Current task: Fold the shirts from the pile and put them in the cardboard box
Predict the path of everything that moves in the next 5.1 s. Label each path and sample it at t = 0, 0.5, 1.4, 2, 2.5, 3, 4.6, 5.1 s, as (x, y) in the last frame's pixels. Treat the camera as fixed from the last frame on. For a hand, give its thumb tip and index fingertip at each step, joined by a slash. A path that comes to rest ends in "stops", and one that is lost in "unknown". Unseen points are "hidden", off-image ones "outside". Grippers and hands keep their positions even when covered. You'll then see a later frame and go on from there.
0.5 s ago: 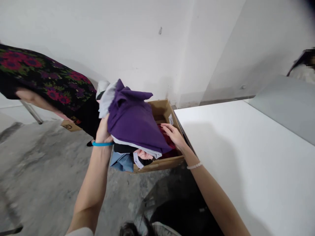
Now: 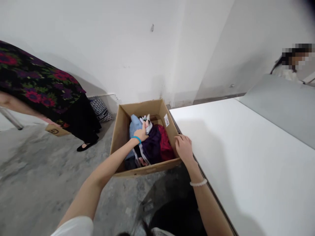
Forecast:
red plaid shirt: (166, 146) (166, 146) (170, 154) (154, 127) hidden hidden hidden hidden
bundle of mixed-color shirts: (145, 141) (145, 137) (146, 137) (138, 136) (215, 205) hidden hidden hidden
black shirt: hidden hidden hidden hidden hidden hidden (149, 147) (147, 129)
light gray button-up shirt: (143, 152) hidden hidden (140, 137) (231, 229) hidden hidden hidden
left hand: (150, 135)/(145, 123) (170, 143)/(168, 138) (172, 142)/(170, 139) (130, 111)/(129, 112) unknown
right hand: (177, 139)/(173, 137) (176, 147)/(171, 144) (175, 148)/(169, 147) (176, 147)/(173, 138) (255, 219)/(274, 210) unknown

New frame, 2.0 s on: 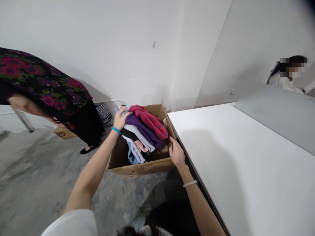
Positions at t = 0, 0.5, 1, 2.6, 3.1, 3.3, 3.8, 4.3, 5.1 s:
bundle of mixed-color shirts: (138, 136) (195, 181) hidden hidden hidden hidden hidden hidden hidden
black shirt: hidden hidden hidden (148, 149) (146, 130) (145, 112) outside hidden hidden
light gray button-up shirt: (139, 136) (204, 195) hidden hidden hidden hidden hidden hidden hidden
right hand: (172, 145)/(169, 137) (229, 194)/(245, 186) unknown

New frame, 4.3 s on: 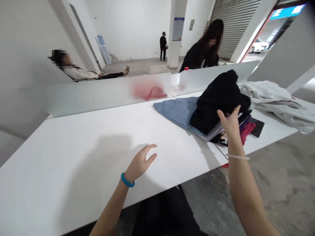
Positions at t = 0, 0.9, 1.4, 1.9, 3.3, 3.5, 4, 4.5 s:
bundle of mixed-color shirts: (204, 119) (209, 114) (212, 112) stops
black shirt: (220, 102) (217, 95) stops
light gray button-up shirt: (213, 134) (213, 134) (207, 121) hidden hidden (133, 150) (149, 158) (149, 162)
left hand: (156, 155)/(158, 147) (150, 172)/(153, 167) (151, 172)/(154, 167) (151, 172)/(155, 169) unknown

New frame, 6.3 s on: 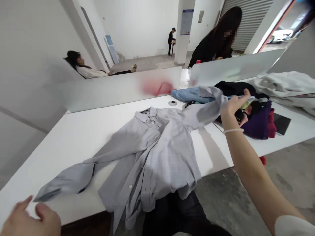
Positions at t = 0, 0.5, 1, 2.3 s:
right hand: (231, 91)/(222, 86) (152, 122)/(148, 119) (143, 116)/(144, 110) (145, 120)/(146, 115)

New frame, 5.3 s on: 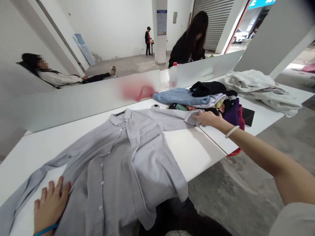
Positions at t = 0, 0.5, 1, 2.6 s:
light gray button-up shirt: (118, 167) (119, 167) (119, 167) (116, 182)
right hand: (199, 119)/(194, 116) (235, 101)/(232, 102) (244, 109)/(248, 103) unknown

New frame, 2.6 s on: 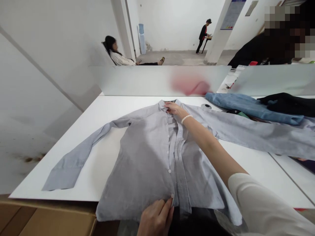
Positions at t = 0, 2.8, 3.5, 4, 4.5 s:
light gray button-up shirt: (165, 161) (169, 154) stops
left hand: (171, 209)/(174, 200) (100, 137)/(93, 132) (126, 134)/(125, 130) (187, 180)/(185, 176) (186, 187)/(187, 177)

